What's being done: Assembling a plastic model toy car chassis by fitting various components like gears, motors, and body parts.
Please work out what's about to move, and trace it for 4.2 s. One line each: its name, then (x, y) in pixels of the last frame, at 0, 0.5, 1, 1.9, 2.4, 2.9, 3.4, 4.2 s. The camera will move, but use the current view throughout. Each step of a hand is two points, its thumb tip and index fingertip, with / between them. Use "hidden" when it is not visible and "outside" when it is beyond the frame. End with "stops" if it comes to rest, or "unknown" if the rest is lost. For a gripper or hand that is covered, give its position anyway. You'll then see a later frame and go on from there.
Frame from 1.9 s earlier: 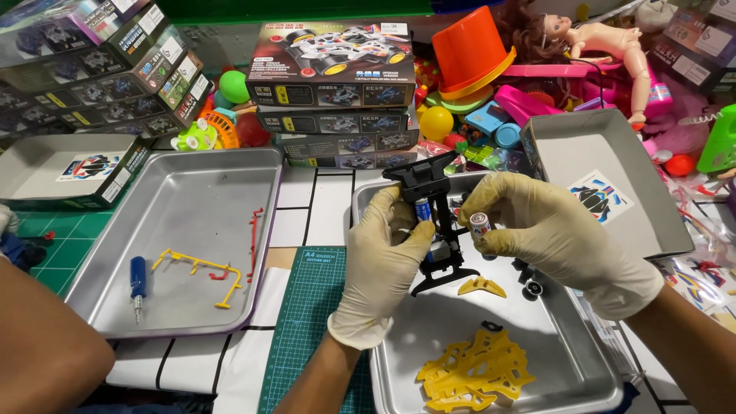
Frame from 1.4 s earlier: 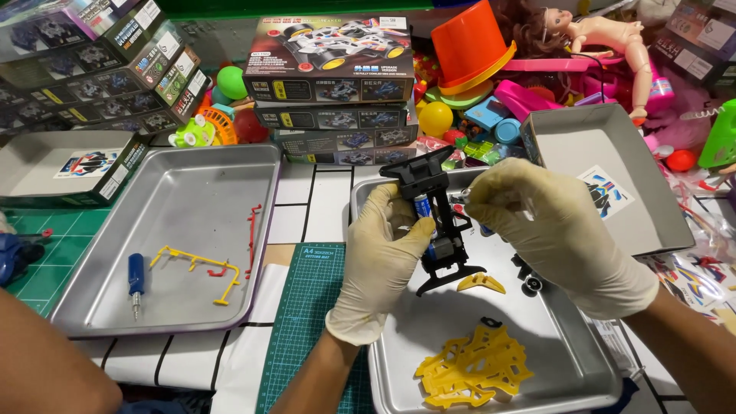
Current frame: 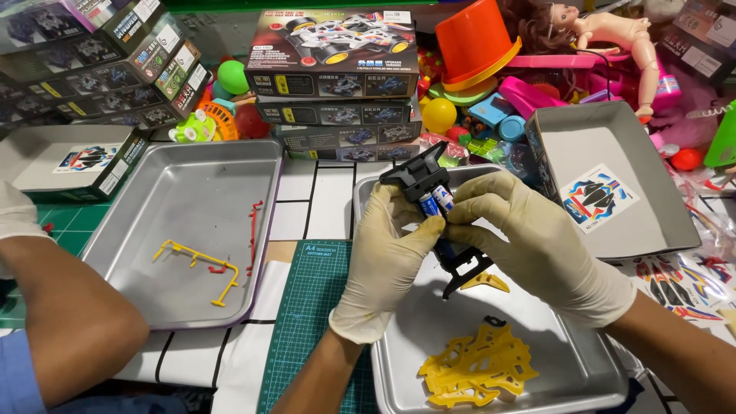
left hand: (442, 214)/(427, 181) (438, 210)/(420, 177) (433, 210)/(408, 180) (443, 220)/(426, 180) (450, 221)/(436, 187) (461, 234)/(455, 202) (465, 234)/(449, 198) (460, 232)/(443, 196)
right hand: (451, 230)/(452, 216) (457, 220)/(450, 208) (518, 167)/(523, 162) (445, 228)/(458, 208) (451, 233)/(460, 214) (465, 213)/(456, 193) (450, 223)/(452, 195) (442, 217)/(448, 191)

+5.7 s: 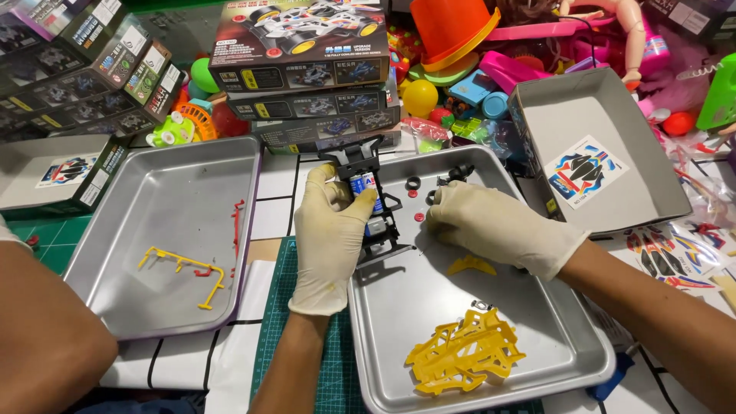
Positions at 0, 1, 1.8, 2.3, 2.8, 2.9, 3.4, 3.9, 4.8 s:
black toy car chassis: (367, 204) (324, 216) (366, 230) (402, 267) (409, 292) stops
white and blue AA battery: (371, 191) (359, 191) (389, 212) hidden hidden hidden (411, 266) stops
left hand: (375, 193)/(349, 165) (368, 188)/(334, 165) (390, 212)/(360, 186) (417, 243)/(421, 224) (412, 237)/(408, 223) (426, 220)/(428, 205) (423, 206)/(422, 205) (423, 210)/(419, 200) (425, 211)/(412, 207)
right hand: (439, 234)/(427, 223) (403, 206)/(402, 202) (409, 216)/(403, 203) (458, 198)/(453, 197) (433, 207)/(425, 205) (432, 203)/(426, 201) (450, 193)/(437, 178) (446, 197)/(435, 186) (436, 211)/(428, 194)

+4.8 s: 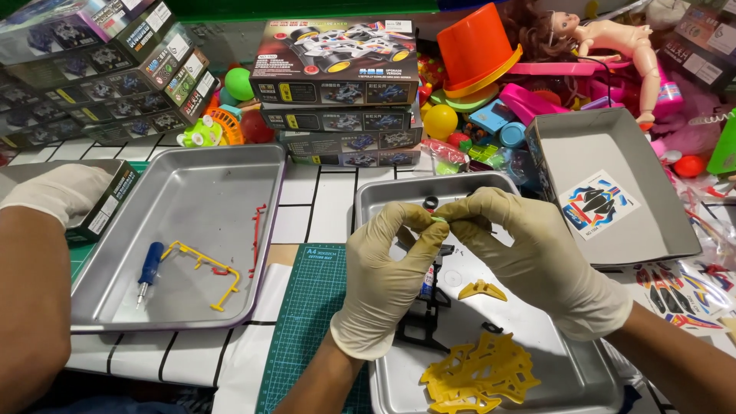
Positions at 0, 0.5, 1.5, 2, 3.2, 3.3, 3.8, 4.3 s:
small light green gear: (437, 219) (436, 217) (445, 220) (446, 218) (453, 233) (449, 230) (450, 235) (455, 240)
left hand: (444, 227)/(432, 223) (440, 226)/(430, 216) (442, 238)/(439, 221) (445, 237)/(443, 220) (457, 247)/(450, 221) (454, 243)/(444, 208) (458, 248)/(451, 218) (462, 251)/(457, 224)
right hand: (452, 228)/(447, 212) (457, 222)/(448, 213) (464, 218)/(459, 214) (461, 219)/(459, 217) (466, 230)/(464, 225) (465, 229)/(460, 224) (464, 226)/(462, 225) (470, 230)/(469, 229)

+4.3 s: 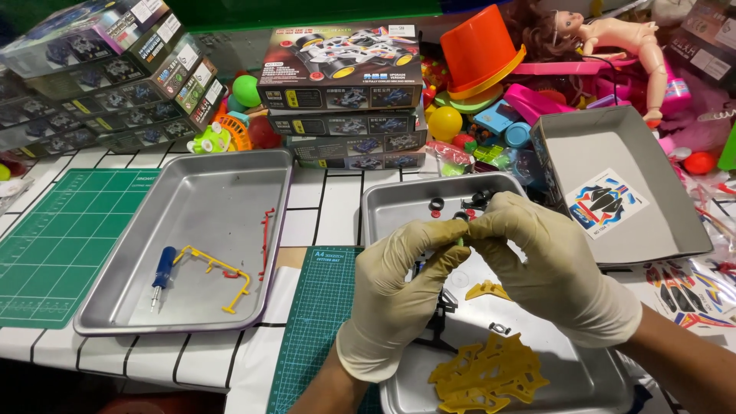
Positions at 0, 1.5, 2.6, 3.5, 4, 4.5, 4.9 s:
black toy car chassis: (439, 306) (439, 306) (439, 306) (439, 306) (439, 306) (426, 294) (433, 292)
small light green gear: (460, 241) hidden (446, 225) (454, 234) (442, 219) (435, 236) (431, 245)
thin metal axle: hidden hidden (460, 228) (460, 235) (454, 219) (445, 237) (439, 247)
left hand: (467, 253)/(462, 226) (453, 236)/(456, 221) (446, 235)/(442, 203) (454, 244)/(452, 223) (446, 234)/(436, 200) (426, 280)/(415, 249) (421, 268)/(423, 241)
right hand: (475, 231)/(474, 230) (463, 237)/(462, 222) (472, 236)/(466, 209) (472, 226)/(469, 226) (466, 222)/(458, 214) (456, 252)/(448, 245) (453, 251)/(443, 249)

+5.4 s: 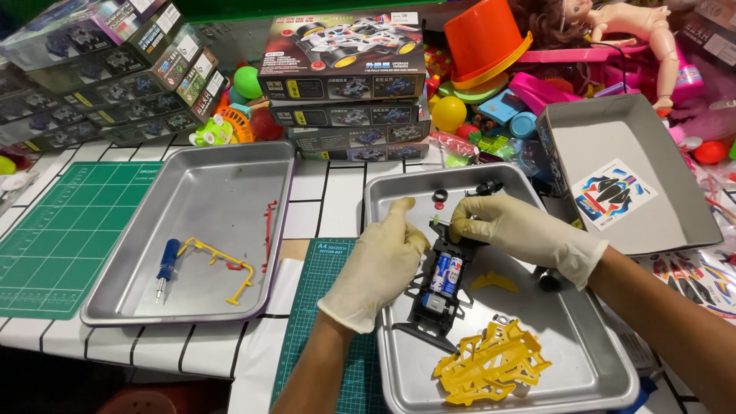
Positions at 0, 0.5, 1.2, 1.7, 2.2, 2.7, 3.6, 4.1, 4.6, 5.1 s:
black toy car chassis: (443, 282) (456, 266) (401, 184) (486, 225) (468, 244) (462, 240) (453, 237) (450, 239) (455, 240) (461, 241)
white and blue AA battery: (452, 275) (464, 258) (392, 173) (474, 225) (460, 257) (454, 258) (446, 253) (441, 252) (446, 252) (455, 253)
small light green gear: (436, 220) (456, 192) (460, 184) (505, 152) (466, 195) (447, 197) (439, 199) (437, 199) (439, 202) (442, 207)
thin metal axle: (445, 223) hidden hidden hidden (477, 193) (461, 195) (455, 194) (450, 195) (449, 198) (453, 203)
left hand: (415, 240)/(414, 204) (465, 252)/(422, 199) (386, 186)/(360, 168) (409, 191)/(444, 192) (478, 234)/(466, 196) (463, 220)/(452, 184) (450, 213)/(440, 177) (439, 202)/(434, 179) (443, 209)/(440, 180) (450, 219)/(442, 184)
right hand: (454, 224)/(454, 236) (463, 205)/(461, 213) (473, 199)/(464, 214) (517, 162)/(518, 180) (490, 201)/(484, 189) (491, 200)/(476, 191) (495, 199)/(473, 191) (499, 200)/(469, 188) (460, 192)/(494, 226) (463, 195)/(506, 230)

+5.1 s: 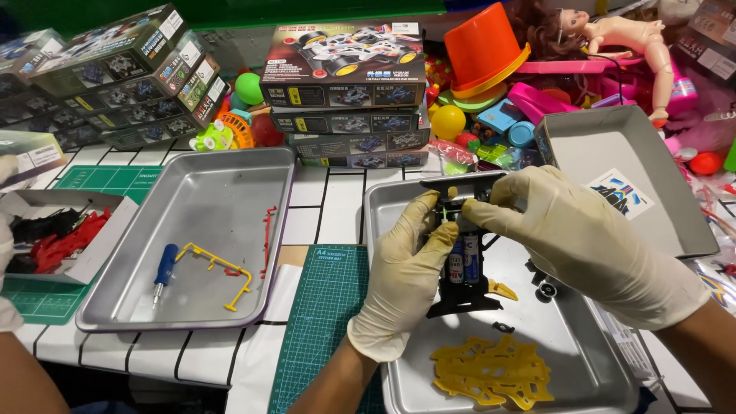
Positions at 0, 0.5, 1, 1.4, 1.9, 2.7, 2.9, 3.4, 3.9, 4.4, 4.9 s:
black toy car chassis: (463, 250) (461, 245) (455, 251) (453, 251) (451, 259) (464, 251) (478, 240) (486, 231) (482, 233) (486, 234) (480, 225)
white and blue AA battery: (457, 261) (455, 257) (445, 265) (443, 265) (440, 270) (455, 266) (475, 255) (487, 248) (480, 249) (484, 249) (481, 240)
left hand: (452, 227)/(443, 192) (450, 223)/(443, 192) (431, 214)/(440, 197) (433, 220)/(435, 201) (436, 222)/(443, 200) (441, 213)/(442, 190) (432, 211)/(442, 205) (443, 220)/(443, 220) (433, 221)/(435, 225) (439, 222)/(438, 224) (428, 218)/(429, 221)
right hand: (464, 203)/(507, 238) (500, 209)/(474, 197) (482, 214)/(471, 201) (487, 218)/(483, 211) (484, 228)/(481, 210) (483, 213)/(473, 188) (495, 200)/(489, 181) (495, 188)/(485, 175) (492, 188)/(476, 178) (495, 193)/(479, 178) (493, 212)/(477, 169)

